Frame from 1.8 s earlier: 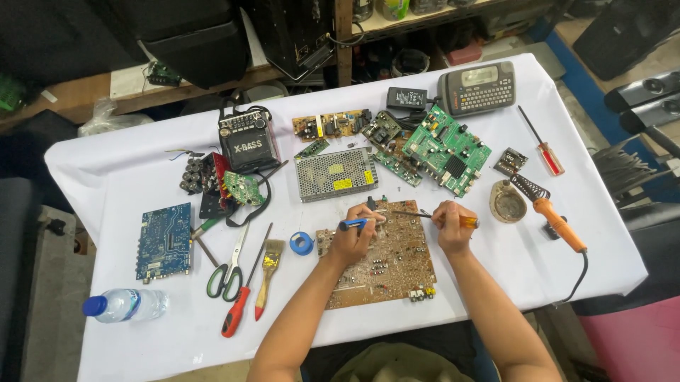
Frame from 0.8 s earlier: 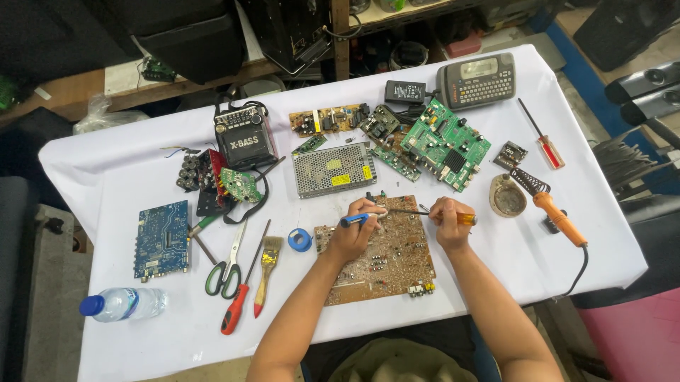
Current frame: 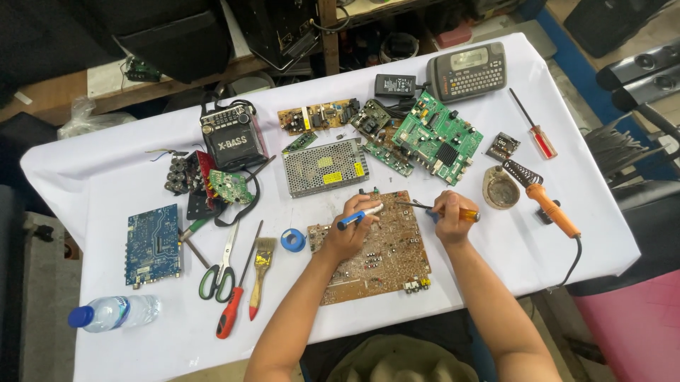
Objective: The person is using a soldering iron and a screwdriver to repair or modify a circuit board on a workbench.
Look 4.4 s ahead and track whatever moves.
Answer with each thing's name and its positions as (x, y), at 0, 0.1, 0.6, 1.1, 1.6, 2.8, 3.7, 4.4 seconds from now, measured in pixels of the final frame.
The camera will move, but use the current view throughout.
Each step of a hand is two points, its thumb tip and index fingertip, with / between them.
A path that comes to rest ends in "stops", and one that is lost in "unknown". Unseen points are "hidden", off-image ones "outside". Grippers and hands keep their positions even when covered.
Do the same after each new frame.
blue and white handled tool: (358, 216) (356, 215) (355, 213) (356, 212) (357, 214) (360, 213) (371, 223) (355, 216)
screwdriver with amber handle: (438, 209) (437, 208) (427, 206) stops
left hand: (370, 216)/(368, 198) (367, 215)/(367, 198) (367, 213)/(364, 194) (366, 211)/(362, 191) (369, 214)/(365, 193) (373, 216)/(370, 193) (384, 229)/(388, 202) (369, 215)/(366, 194)
right hand: (453, 192)/(435, 214) (451, 193)/(433, 215) (434, 191)/(424, 209) (430, 190)/(422, 207) (429, 190)/(422, 209) (432, 189)/(427, 210) stops

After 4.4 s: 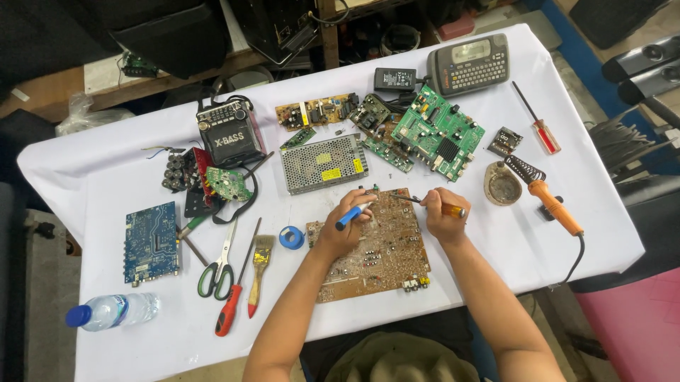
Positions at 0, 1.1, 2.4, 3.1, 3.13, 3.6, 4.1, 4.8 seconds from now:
blue and white handled tool: (354, 213) (346, 207) (347, 209) (343, 209) (342, 209) (342, 209) (337, 207) (333, 205)
screwdriver with amber handle: (427, 203) (415, 206) (411, 208) (411, 209) (411, 209) (408, 213) (403, 214) (397, 216)
left hand: (367, 213)/(364, 191) (358, 206)/(353, 185) (361, 211)/(353, 187) (352, 209)/(347, 188) (353, 209)/(348, 188) (352, 208)/(348, 189) (348, 206)/(346, 189) (345, 202)/(340, 186)
right hand: (434, 186)/(425, 207) (420, 197)/(411, 210) (414, 207)/(406, 209) (419, 207)/(406, 212) (419, 206)/(406, 212) (417, 209)/(405, 217) (409, 216)/(398, 217) (389, 220)/(388, 218)

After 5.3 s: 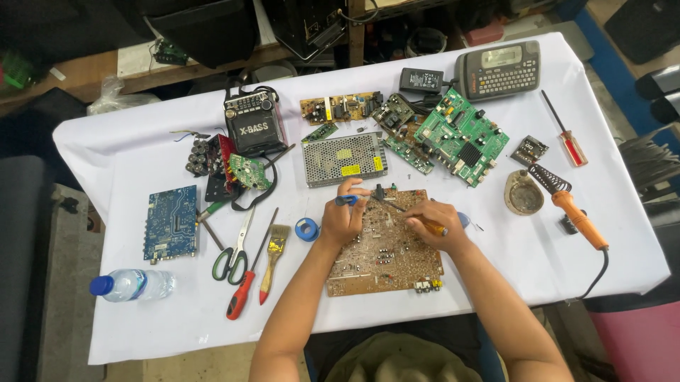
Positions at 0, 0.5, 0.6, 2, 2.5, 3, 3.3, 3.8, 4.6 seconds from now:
blue and white handled tool: (352, 199) (350, 200) (353, 201) (352, 203) (350, 203) (356, 205) (355, 204) (359, 211) (366, 210)
screwdriver with amber handle: (414, 216) (427, 220) (421, 218) (420, 220) (419, 221) (419, 221) (421, 220) (430, 222) (435, 221)
left hand: (364, 198)/(359, 182) (363, 198)/(360, 183) (363, 199)/(361, 183) (363, 202)/(366, 209) (360, 202)/(366, 207) (366, 206)/(369, 198) (366, 206)/(369, 199) (369, 208)/(374, 200) (377, 211)/(381, 213)
right hand: (406, 220)/(404, 221) (417, 214)/(416, 224) (417, 215)/(417, 226) (425, 211)/(421, 228) (422, 214)/(418, 229) (425, 210)/(417, 227) (427, 208)/(419, 227) (439, 205)/(429, 225) (444, 203)/(433, 226)

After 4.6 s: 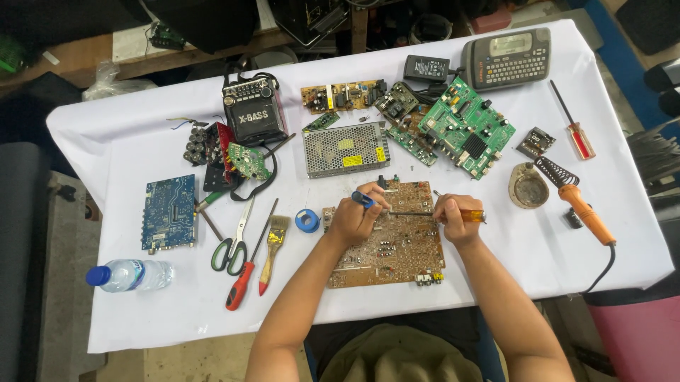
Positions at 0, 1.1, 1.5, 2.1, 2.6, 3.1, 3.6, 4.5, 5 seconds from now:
blue and white handled tool: (368, 202) (352, 191) stops
screwdriver with amber handle: (438, 214) (428, 218) (423, 220) (418, 223) (419, 219) (426, 216) (424, 215) (427, 215) (431, 213)
left hand: (379, 203)/(383, 205) (365, 194)/(367, 187) (369, 198)/(371, 192) (370, 197)/(371, 194) (370, 195)/(368, 194) stops
right hand: (447, 196)/(436, 219) (439, 206)/(427, 223) (435, 209)/(420, 223) (431, 209)/(418, 226) (433, 208)/(417, 223) (443, 201)/(425, 218) (441, 201)/(425, 219) (443, 200)/(426, 218) (448, 196)/(431, 215)

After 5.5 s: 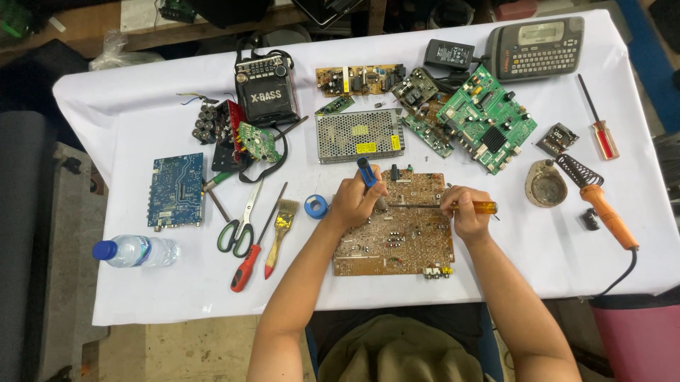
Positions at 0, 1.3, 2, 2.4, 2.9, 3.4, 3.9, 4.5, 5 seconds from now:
blue and white handled tool: (370, 179) (357, 172) (358, 172) (359, 174) (361, 175) (363, 175) (355, 180) (367, 182) (367, 181)
screwdriver with amber handle: (445, 207) (428, 210) (429, 208) (427, 206) (419, 189) (422, 194) stops
left hand: (385, 183)/(381, 181) (370, 175)/(367, 182) (368, 178)/(364, 184) (370, 180)/(364, 184) (373, 178)/(367, 186) (376, 180)/(371, 185) (373, 181)/(369, 183) (386, 186)/(380, 186) (385, 186)/(377, 184)
right hand: (465, 190)/(443, 209) (448, 203)/(426, 212) (453, 200)/(430, 212) (443, 192)/(427, 206) (423, 179)/(420, 179) (423, 188)/(424, 186) (423, 197)/(426, 193) (427, 196)/(428, 192) (429, 197)/(430, 189)

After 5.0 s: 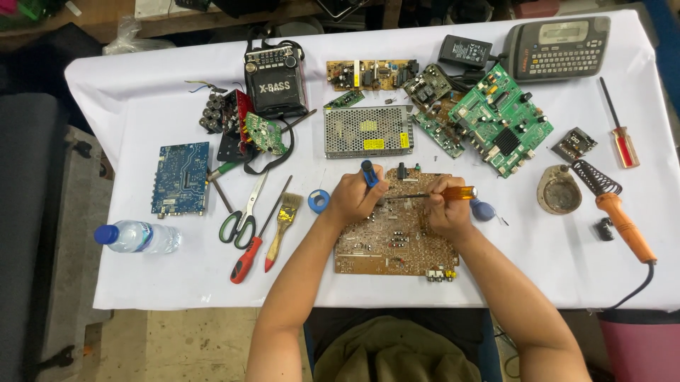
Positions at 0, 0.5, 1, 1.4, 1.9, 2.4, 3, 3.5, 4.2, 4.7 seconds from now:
blue and white handled tool: (372, 179) (372, 180) (373, 181) (378, 181) (376, 184) (382, 185) (380, 182) (381, 183) stops
screwdriver with amber handle: (430, 195) (431, 195) (434, 195) (437, 197) (442, 194) (445, 192) (444, 195) (443, 194) (443, 196) (449, 196)
left hand: (390, 184)/(383, 183) (392, 185)/(384, 184) (391, 184)/(385, 184) (395, 186)/(389, 186) (392, 188)/(388, 185) (401, 189)/(396, 185) stops
right hand: (436, 198)/(437, 191) (435, 196)/(436, 191) (442, 191)/(442, 190) (442, 191)/(440, 190) (447, 189)/(445, 188) (450, 189)/(449, 189) (446, 189)/(446, 190) (444, 190)/(443, 189) (447, 191)/(446, 191) (452, 190)/(448, 191)

